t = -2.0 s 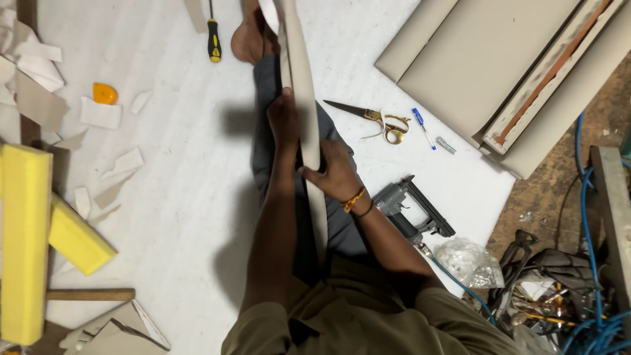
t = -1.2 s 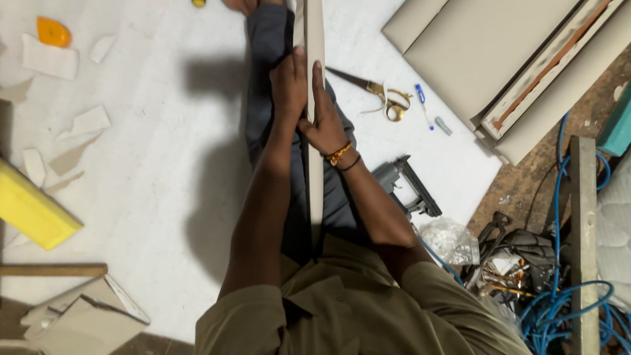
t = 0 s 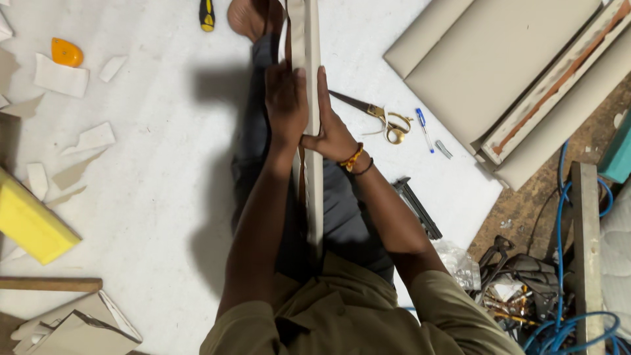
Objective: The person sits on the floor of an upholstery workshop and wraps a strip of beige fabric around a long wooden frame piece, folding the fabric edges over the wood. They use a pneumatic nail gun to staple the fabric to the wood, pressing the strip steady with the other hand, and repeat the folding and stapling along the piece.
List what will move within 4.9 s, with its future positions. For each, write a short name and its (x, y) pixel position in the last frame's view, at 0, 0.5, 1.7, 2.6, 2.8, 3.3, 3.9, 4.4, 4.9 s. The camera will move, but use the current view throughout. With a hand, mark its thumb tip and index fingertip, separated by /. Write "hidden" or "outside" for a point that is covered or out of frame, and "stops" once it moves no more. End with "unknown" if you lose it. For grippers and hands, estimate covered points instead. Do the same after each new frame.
long wooden piece wrapped in beige fabric: (312, 118) (316, 124) (322, 133) (322, 131) (320, 135) (336, 137) (314, 127) (313, 128) (309, 133)
grey and red pneumatic nail gun: (414, 207) (414, 207) (346, 76) (419, 161) (419, 193) (412, 206) stops
left hand: (302, 72)/(301, 68) (308, 69)/(299, 75) (316, 68)/(311, 66) (309, 65)/(310, 68) (307, 64)/(308, 67) (332, 77)/(329, 78) (297, 72)/(295, 73) (298, 78)/(295, 84) (295, 90)/(301, 100)
right hand: (304, 139)/(327, 69) (319, 153)/(344, 109) (381, 104)/(379, 75) (420, 190)/(436, 167) (408, 212)/(416, 199) (338, 179)/(363, 130) (302, 162)/(325, 108) (303, 159)/(327, 107) (303, 162)/(322, 110)

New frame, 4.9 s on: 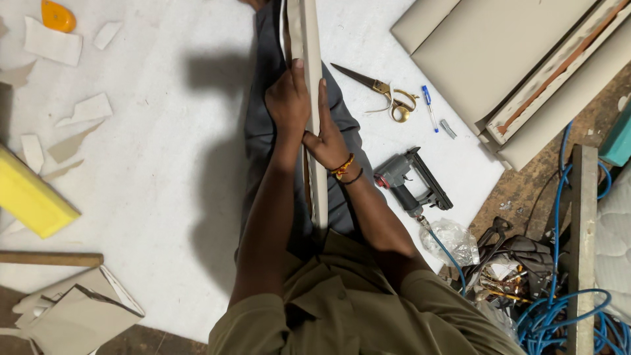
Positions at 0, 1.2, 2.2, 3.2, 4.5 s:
long wooden piece wrapped in beige fabric: (313, 106) (315, 112) (328, 125) (327, 119) (320, 124)
grey and red pneumatic nail gun: (410, 181) (410, 181) (384, 119) (431, 122) (414, 177)
left hand: (299, 61)/(305, 73) (307, 63)/(305, 66) (327, 54)/(321, 70) (323, 55)/(320, 71) (312, 59)/(311, 78)
right hand: (306, 136)/(327, 83) (306, 148)/(323, 99) (409, 145)/(403, 119) (441, 155)/(453, 129) (323, 84)/(336, 52)

